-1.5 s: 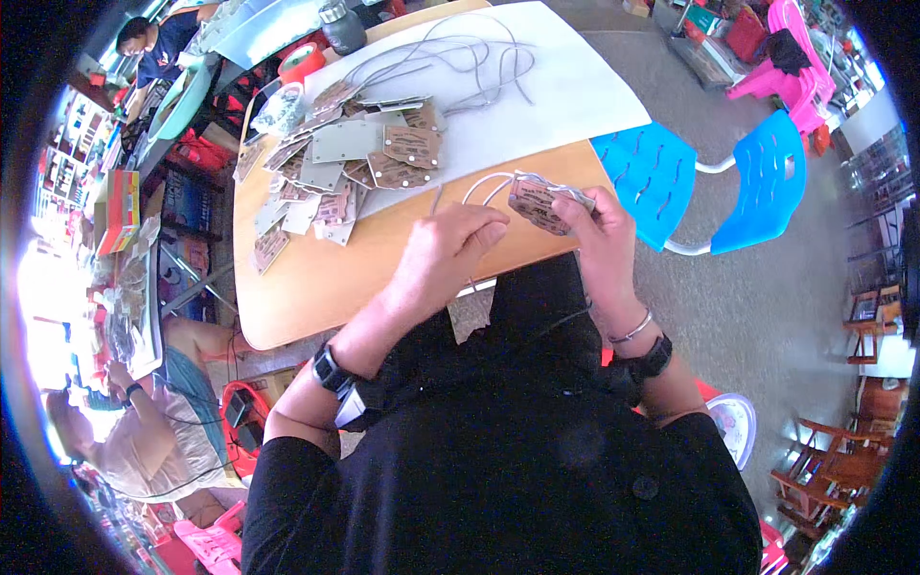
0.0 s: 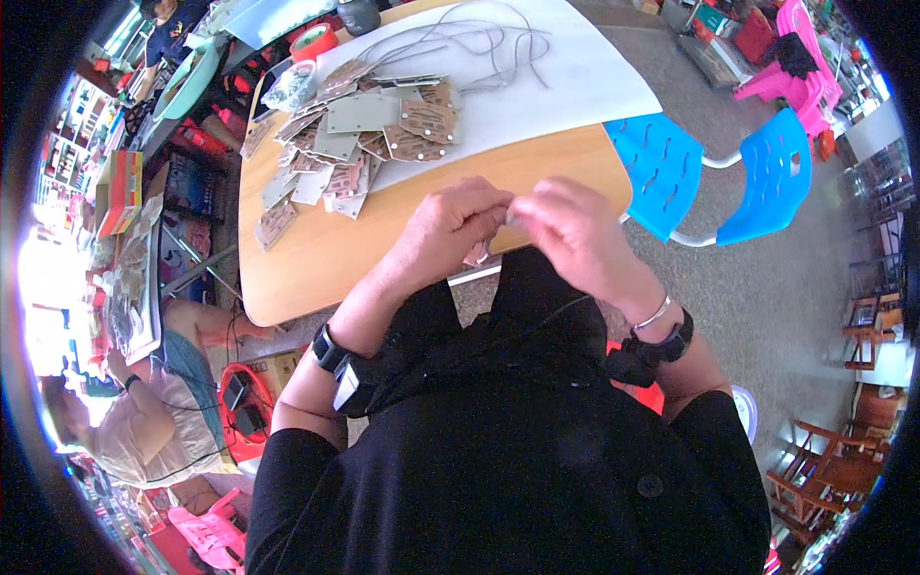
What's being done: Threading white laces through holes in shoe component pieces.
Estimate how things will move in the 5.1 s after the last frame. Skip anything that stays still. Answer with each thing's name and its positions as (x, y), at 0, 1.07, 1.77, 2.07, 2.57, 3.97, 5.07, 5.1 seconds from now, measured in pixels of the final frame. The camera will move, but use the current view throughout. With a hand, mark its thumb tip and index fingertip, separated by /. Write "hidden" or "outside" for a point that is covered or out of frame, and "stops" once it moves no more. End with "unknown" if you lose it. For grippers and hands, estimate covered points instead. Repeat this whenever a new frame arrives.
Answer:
bundle of brown shoe pieces tied with white lace: (483, 241) (484, 242) (490, 236) (505, 225) (503, 223) (476, 251) (401, 207) (397, 202)
left hand: (506, 216)/(514, 209) (498, 194)/(504, 194) (502, 199)/(508, 195) (493, 178)/(506, 175) (509, 178)/(518, 174) (495, 183)/(507, 206) (369, 170)/(400, 164) (364, 170)/(394, 164)
right hand: (526, 219)/(523, 215) (520, 191)/(518, 190) (522, 188)/(527, 181) (519, 186)/(525, 178) (524, 182)/(531, 171) (529, 150)/(543, 166) (425, 144)/(424, 150) (423, 171)/(425, 169)

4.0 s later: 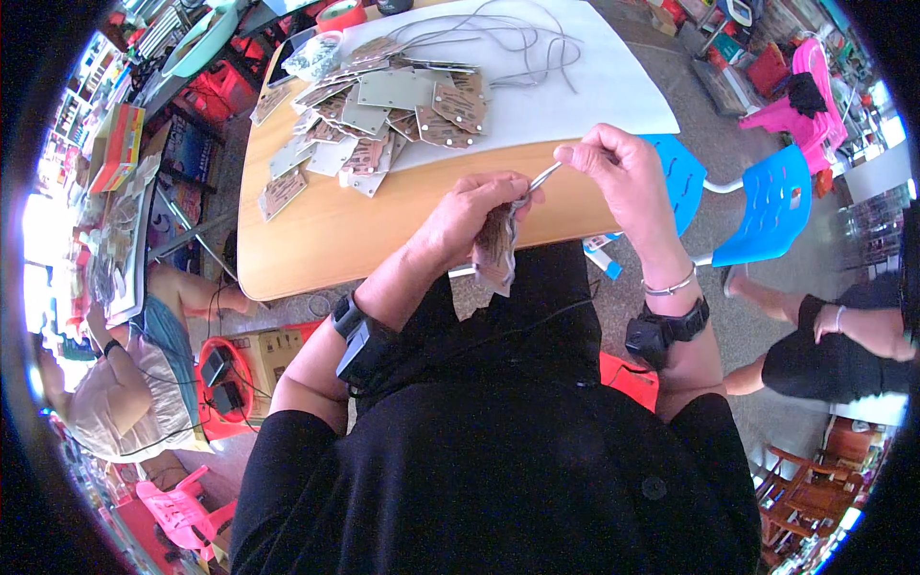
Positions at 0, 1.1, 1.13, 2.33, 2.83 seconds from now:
bundle of brown shoe pieces tied with white lace: (496, 244) (427, 191) (425, 184) hidden hidden
flat brown printed shoe piece: (282, 193) (282, 193) (282, 193) (282, 207) (254, 251)
left hand: (522, 179)/(530, 203) (400, 148)/(431, 147) (396, 147)/(427, 146) (289, 212)/(270, 190) (256, 248)/(241, 243)
right hand: (564, 151)/(573, 168) (463, 130)/(456, 137) (457, 156)/(454, 155) (513, 174)/(520, 177) (509, 169)/(515, 170)

